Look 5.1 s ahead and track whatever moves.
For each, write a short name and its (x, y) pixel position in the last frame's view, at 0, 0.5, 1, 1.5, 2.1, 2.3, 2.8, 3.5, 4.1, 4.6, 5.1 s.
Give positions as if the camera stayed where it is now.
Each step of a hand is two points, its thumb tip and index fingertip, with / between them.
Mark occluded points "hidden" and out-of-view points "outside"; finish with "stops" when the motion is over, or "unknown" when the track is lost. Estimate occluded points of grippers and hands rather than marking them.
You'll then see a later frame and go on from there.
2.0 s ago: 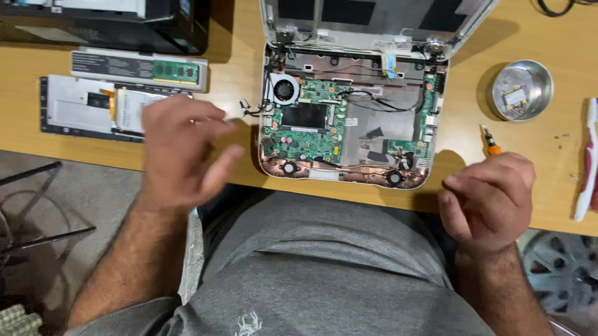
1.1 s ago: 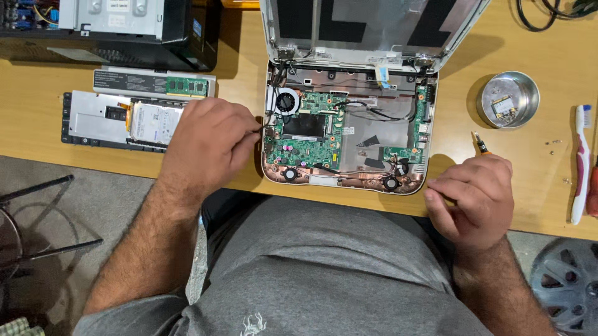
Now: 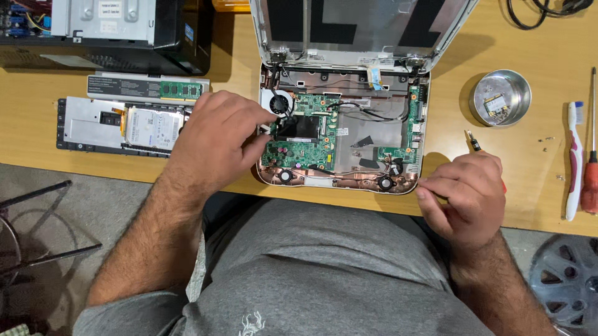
black laptop cable with white connectors: (287, 117) (281, 119) (286, 116) (286, 116) (286, 116) (284, 114) (282, 104) (281, 100) (283, 99) (285, 100) (288, 102)
left hand: (267, 142)/(271, 124) (258, 155)/(269, 138) (289, 137)/(281, 124) (267, 68)/(241, 33) (263, 71)/(265, 63) (270, 81)/(263, 71) (265, 81)/(261, 69) (277, 87)/(261, 70) (268, 96)/(272, 90) (272, 91)/(273, 94) (275, 90)/(274, 92)
right hand: (418, 191)/(422, 190) (419, 189)/(422, 188) (420, 188)/(423, 190) (420, 189)/(423, 191) (417, 183)/(421, 188) (414, 183)/(420, 188) (293, 185)/(282, 143) (292, 165)/(279, 139) (293, 153)/(278, 127) (292, 153)/(285, 133) (292, 148)/(285, 120)

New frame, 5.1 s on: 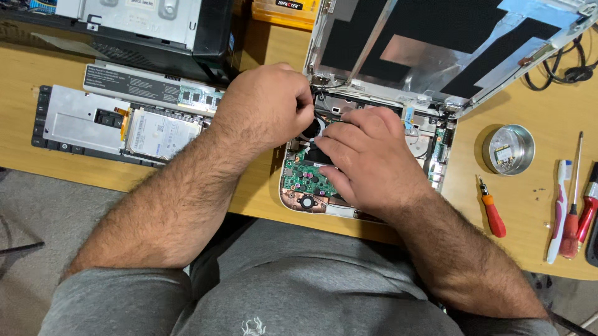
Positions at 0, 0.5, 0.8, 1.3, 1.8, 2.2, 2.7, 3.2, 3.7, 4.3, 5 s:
black laptop cable with white connectors: (318, 125) (319, 120) (318, 124) (319, 127) (318, 124) (318, 122) (320, 120) (323, 114) stops
left hand: (306, 111)/(303, 113) (304, 117)/(303, 113) (306, 116)/(304, 114) (303, 123)/(305, 116) (302, 110)/(308, 105) (300, 116)/(306, 109) (304, 118)/(309, 112) (295, 113)/(303, 109) (299, 111)/(306, 107) (302, 121)/(307, 110) (301, 114)/(306, 107)
right hand: (321, 175)/(318, 146) (317, 179)/(323, 131) (314, 179)/(318, 127) (372, 141)/(366, 126) (324, 187)/(317, 149) (322, 177)/(321, 136) (324, 180)/(319, 139) (327, 174)/(332, 129) (326, 172)/(330, 128) (326, 170)/(330, 128) (322, 168)/(322, 126)

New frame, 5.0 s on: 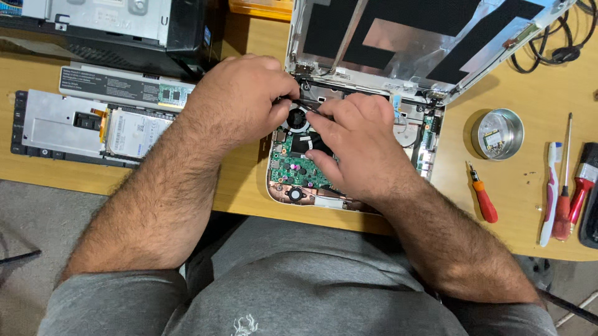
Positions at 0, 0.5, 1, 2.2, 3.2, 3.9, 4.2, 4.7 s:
black laptop cable with white connectors: (307, 106) (303, 106) (303, 106) (317, 106) (317, 105) (310, 101) (311, 101) (323, 116)
left hand: (286, 109)/(292, 101) (292, 118)/(290, 104) (293, 115)/(292, 103) (295, 103)/(292, 104) (285, 107)/(291, 100) (290, 108)/(291, 102) (290, 112)/(286, 104) (300, 140)/(306, 126)
right hand: (311, 162)/(308, 120) (312, 153)/(310, 118) (314, 152)/(314, 119) (320, 144)/(325, 127) (338, 142)/(318, 133) (315, 147)/(311, 112) (312, 151)/(309, 111) (342, 139)/(334, 131)

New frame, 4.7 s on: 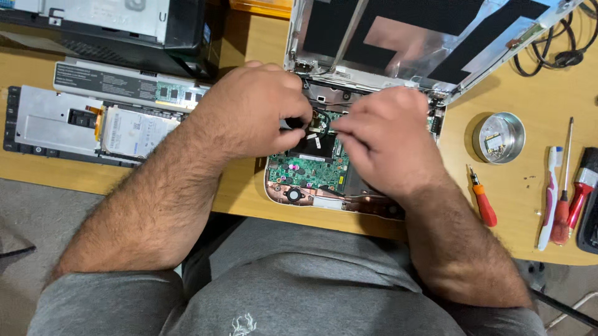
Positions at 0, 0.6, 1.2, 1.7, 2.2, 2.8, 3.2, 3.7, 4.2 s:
left hand: (299, 141)/(305, 126) (305, 138)/(305, 130) (305, 138)/(301, 133) (304, 135)/(302, 132) (307, 133)/(305, 132) (306, 136)/(303, 135) (308, 130)/(305, 130) (299, 105)/(308, 98) (299, 118)/(312, 102)
right hand: (342, 140)/(334, 132) (327, 147)/(325, 143) (326, 144)/(320, 142) (325, 139)/(326, 135) (325, 139)/(328, 135) (325, 138)/(328, 135) (323, 138)/(327, 137) (382, 114)/(377, 102) (342, 143)/(337, 129)

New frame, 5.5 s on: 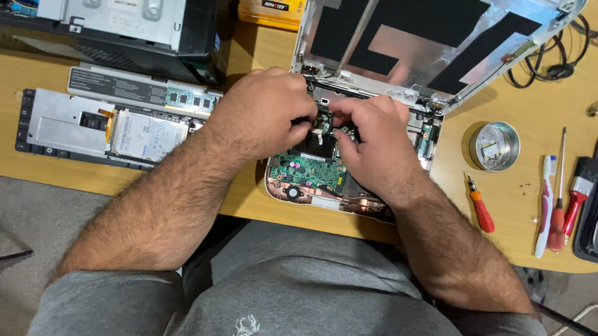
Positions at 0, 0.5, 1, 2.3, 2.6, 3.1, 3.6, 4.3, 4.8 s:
left hand: (305, 132)/(304, 125) (322, 130)/(309, 128) (322, 125)/(316, 123) (292, 124)/(294, 121) (300, 127)/(300, 123) (304, 127)/(306, 124) (301, 127)/(305, 125) stops
right hand: (339, 140)/(330, 111) (341, 142)/(332, 114) (341, 141)/(330, 116) (320, 127)/(321, 126) (316, 126)/(319, 126) (328, 125)/(328, 125) (325, 126)/(327, 126) (321, 123)/(327, 122) (322, 128)/(318, 122)

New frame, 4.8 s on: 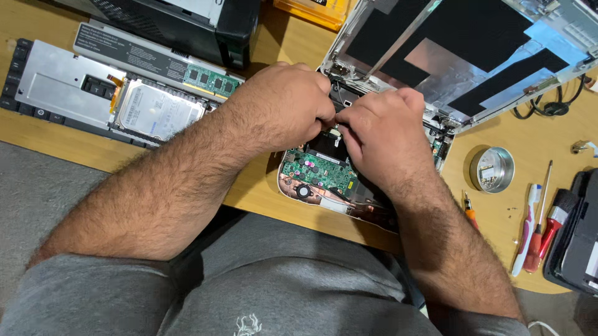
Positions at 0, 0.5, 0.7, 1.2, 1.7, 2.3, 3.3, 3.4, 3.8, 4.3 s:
left hand: (316, 129)/(322, 129) (315, 126)/(322, 130) (324, 130)/(327, 123) (328, 131)/(329, 127) (333, 124)/(330, 120) (331, 117)/(329, 115) (332, 122)/(329, 120) (332, 121)/(329, 119) (333, 121)/(330, 117) (327, 117)/(331, 113)
right hand: (343, 131)/(339, 125) (346, 130)/(347, 129) (347, 131)/(350, 131) (344, 134)/(348, 132) (345, 130)/(351, 126) (348, 124)/(347, 121) (347, 125)/(346, 121) (346, 124)/(347, 120) (344, 123)/(348, 122) (346, 132)/(345, 129)

